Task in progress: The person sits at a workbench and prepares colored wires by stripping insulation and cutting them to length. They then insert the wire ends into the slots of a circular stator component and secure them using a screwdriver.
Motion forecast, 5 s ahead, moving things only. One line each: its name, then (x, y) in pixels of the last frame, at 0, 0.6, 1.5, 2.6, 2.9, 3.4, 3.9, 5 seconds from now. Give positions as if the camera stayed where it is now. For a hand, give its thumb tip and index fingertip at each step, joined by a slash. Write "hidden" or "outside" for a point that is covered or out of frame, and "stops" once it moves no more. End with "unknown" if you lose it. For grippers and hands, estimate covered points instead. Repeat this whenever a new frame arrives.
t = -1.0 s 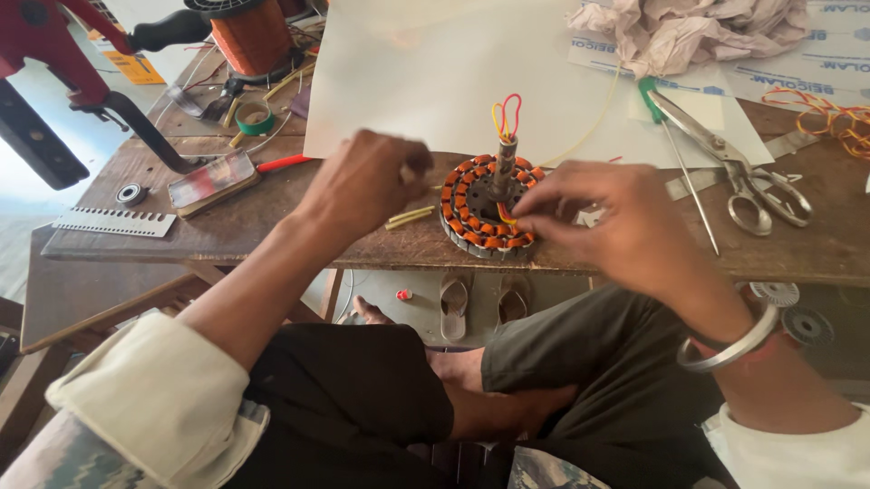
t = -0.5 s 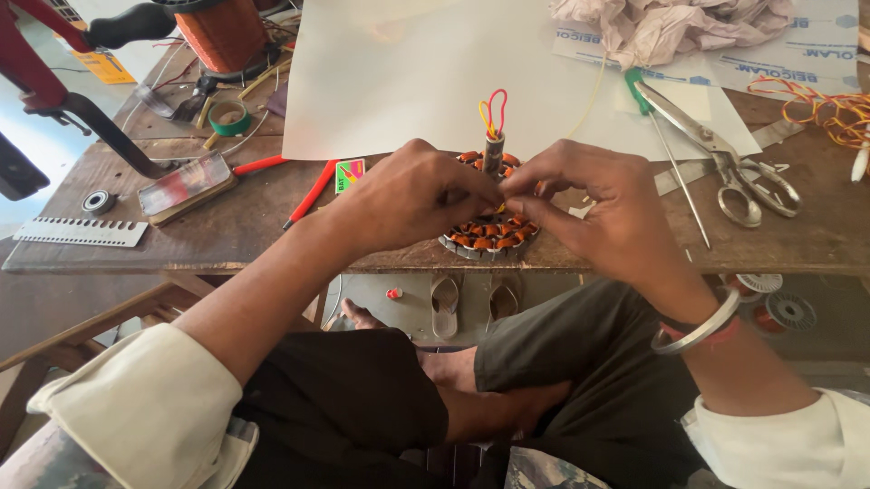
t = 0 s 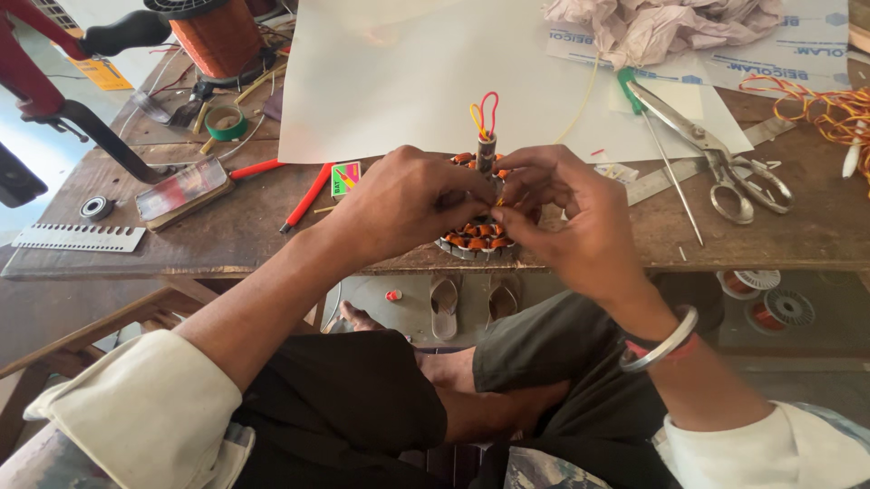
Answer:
left hand: (480, 212)/(493, 196) (477, 209)/(488, 193) (450, 196)/(452, 183) (468, 149)/(474, 151) (476, 148)/(486, 151) (470, 152)/(474, 157) (468, 154)/(477, 156) (479, 156)/(490, 156)
right hand: (498, 219)/(504, 164) (503, 215)/(517, 175) (498, 209)/(499, 195) (499, 168)/(501, 153) (496, 167)/(499, 152) (507, 154)/(493, 132) (499, 155)/(503, 142) (516, 160)/(519, 138)

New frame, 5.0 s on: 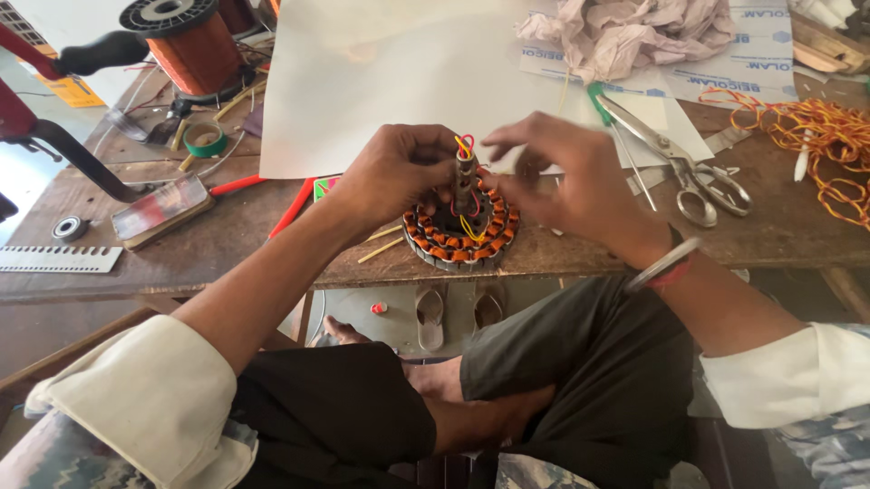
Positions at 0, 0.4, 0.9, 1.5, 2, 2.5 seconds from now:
yellow insulating sleeve: (385, 232) (385, 232) (395, 204) (424, 205) (457, 207) (433, 212)
yellow lead wire: (469, 228) (469, 228) (469, 228) (474, 224) (483, 218) (489, 232)
red lead wire: (477, 201) (478, 201) (455, 205) stops
left hand: (458, 168)/(469, 167) (452, 167)/(456, 166) (383, 240)/(385, 232) (416, 213)/(431, 204) (444, 217)/(451, 204) (433, 229)/(440, 208)
right hand: (494, 171)/(496, 150) (489, 164)/(491, 155) (534, 202)/(528, 199) (492, 235)/(497, 220) (504, 219)/(508, 206) (519, 247)/(522, 236)

